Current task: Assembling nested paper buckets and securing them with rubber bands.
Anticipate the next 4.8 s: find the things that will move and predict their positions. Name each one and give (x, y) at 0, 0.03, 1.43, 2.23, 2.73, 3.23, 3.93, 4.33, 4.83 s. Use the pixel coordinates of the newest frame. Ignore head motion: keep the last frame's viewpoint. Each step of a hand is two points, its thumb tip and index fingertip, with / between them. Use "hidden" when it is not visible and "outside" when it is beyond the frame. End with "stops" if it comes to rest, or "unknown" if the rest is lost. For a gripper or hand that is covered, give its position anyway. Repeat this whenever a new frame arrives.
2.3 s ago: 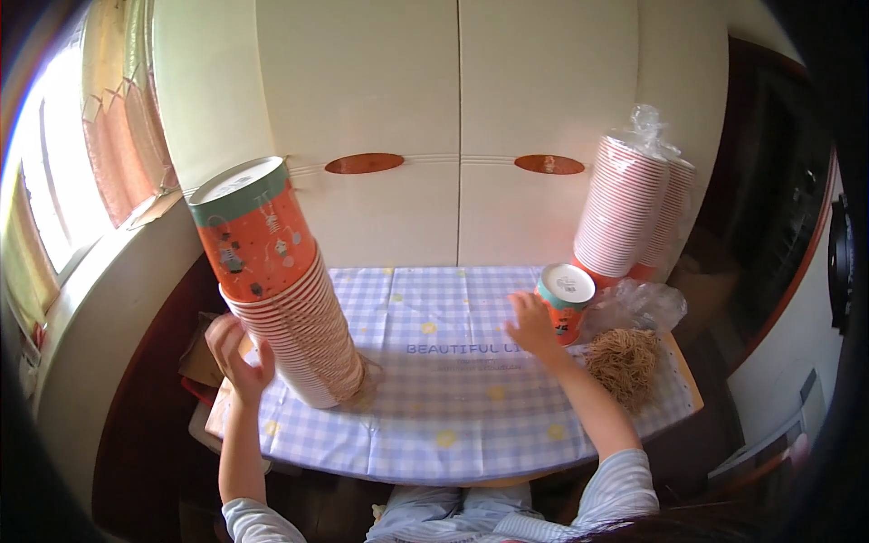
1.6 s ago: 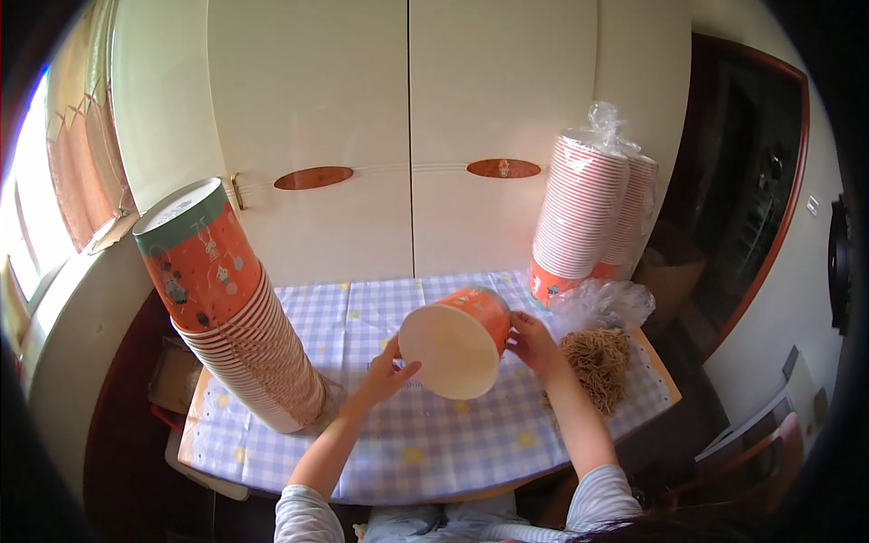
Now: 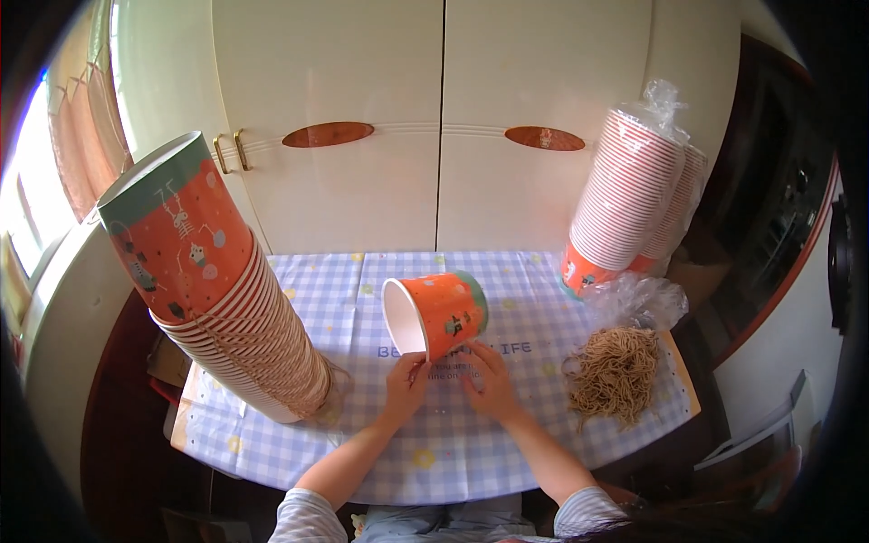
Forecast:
orange paper bucket with white interior: (433, 316) (440, 318) (447, 329) (448, 333) (443, 329) (446, 330) (440, 320) (426, 333) (428, 333)
short piece of tan twine: hidden hidden hidden hidden hidden hidden (475, 329) (465, 334) (475, 349)
left hand: (427, 364)/(426, 356) (427, 365)/(426, 357) (443, 381)/(440, 372) (450, 390)/(451, 376) (434, 377)/(430, 371) (439, 379)/(432, 375) (439, 339)/(434, 326) (447, 355)/(446, 336) (463, 368)/(466, 352)
right hand: (465, 375)/(464, 353) (464, 377)/(462, 355) (462, 381)/(461, 350) (459, 385)/(461, 377) (491, 373)/(490, 365) (579, 355)/(580, 356) (485, 329)/(488, 324) (474, 332)/(470, 330) (474, 337)/(472, 336)

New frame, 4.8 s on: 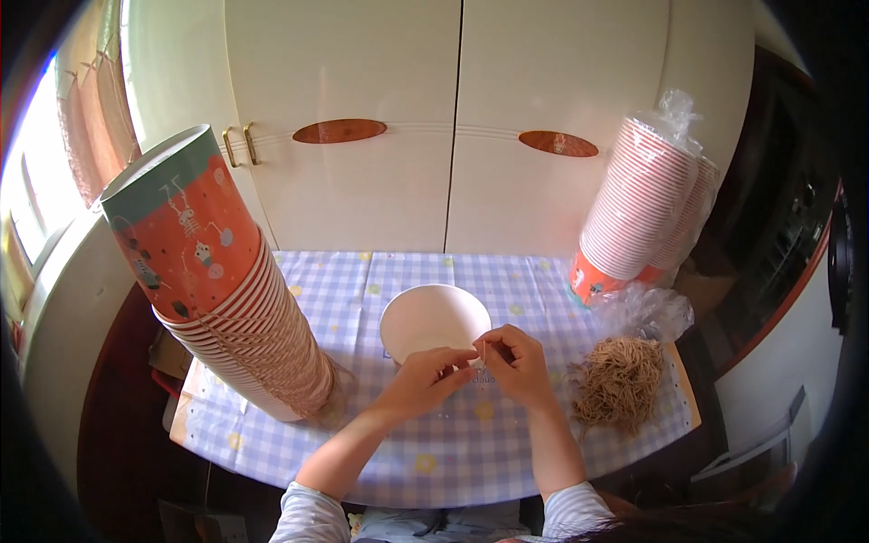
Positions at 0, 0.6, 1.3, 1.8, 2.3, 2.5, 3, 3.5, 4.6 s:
orange paper bucket with white interior: (434, 337) (433, 338) (437, 336) (435, 339) (437, 341) (431, 347) (435, 355) (436, 357) (398, 349)
short piece of tan twine: (482, 356) (484, 361) (471, 369) (462, 389) (456, 374) (454, 359) (454, 363) (454, 366) (444, 371)
left hand: (469, 374)/(473, 358) (479, 393)/(485, 382) (460, 384)/(456, 381) (444, 390)/(429, 386) (413, 372)/(412, 362) (424, 363)/(420, 355) (431, 367)/(425, 359) (439, 373)/(431, 364) (433, 381)/(428, 383)
right hand: (482, 344)/(479, 342) (483, 342)/(483, 345) (489, 370)/(483, 343) (452, 387)/(446, 376) (463, 368)/(462, 366) (464, 366)/(465, 363) (462, 368)/(467, 363) (458, 369)/(466, 364) (451, 372)/(449, 362)

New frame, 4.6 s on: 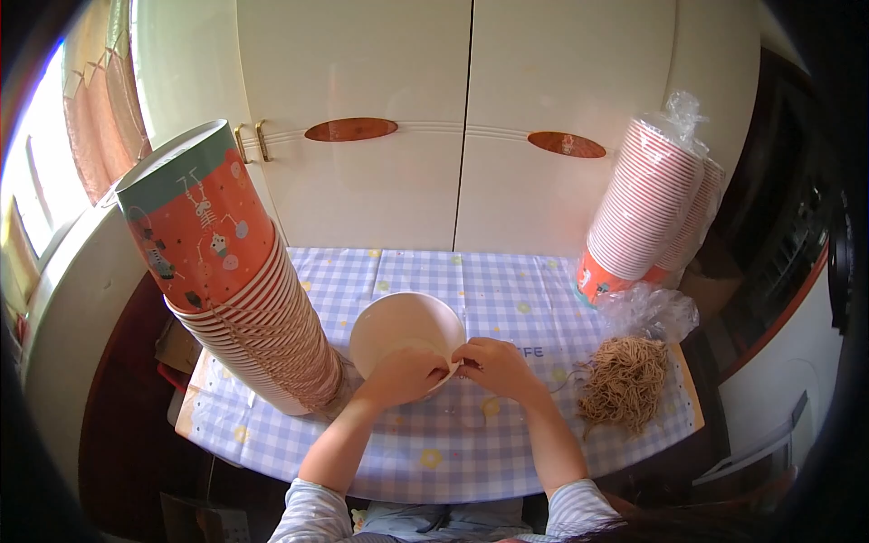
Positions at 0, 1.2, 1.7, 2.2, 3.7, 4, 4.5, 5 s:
orange paper bucket with white interior: (407, 345) (388, 342) (418, 352) (421, 354) stops
short piece of tan twine: (452, 367) hidden (472, 363) (475, 357) (473, 366) (472, 361) (463, 369) (459, 371)
left hand: (441, 377)/(436, 379) (444, 351)/(440, 360) (459, 367)/(461, 361) (466, 371)/(464, 369) (470, 369)/(468, 366) (465, 369)/(463, 364) (462, 371)/(455, 361) (456, 365)/(452, 358)
right hand: (459, 368)/(457, 358) (432, 397)/(432, 359) (481, 364)/(483, 359) (478, 356)/(477, 351) (482, 369)/(479, 361) (480, 371)/(482, 364) (468, 379)/(476, 366) (460, 377)/(469, 361)

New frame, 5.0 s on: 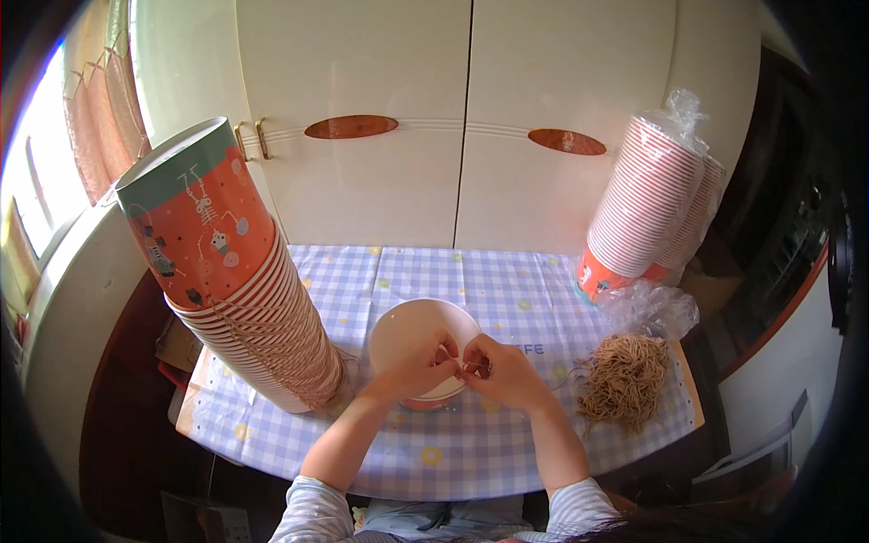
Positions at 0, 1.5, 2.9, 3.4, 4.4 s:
left hand: (457, 363)/(453, 355) (465, 361)/(463, 359) (467, 373)/(464, 372) stops
right hand: (461, 374)/(470, 358) (475, 367)/(479, 354) stops

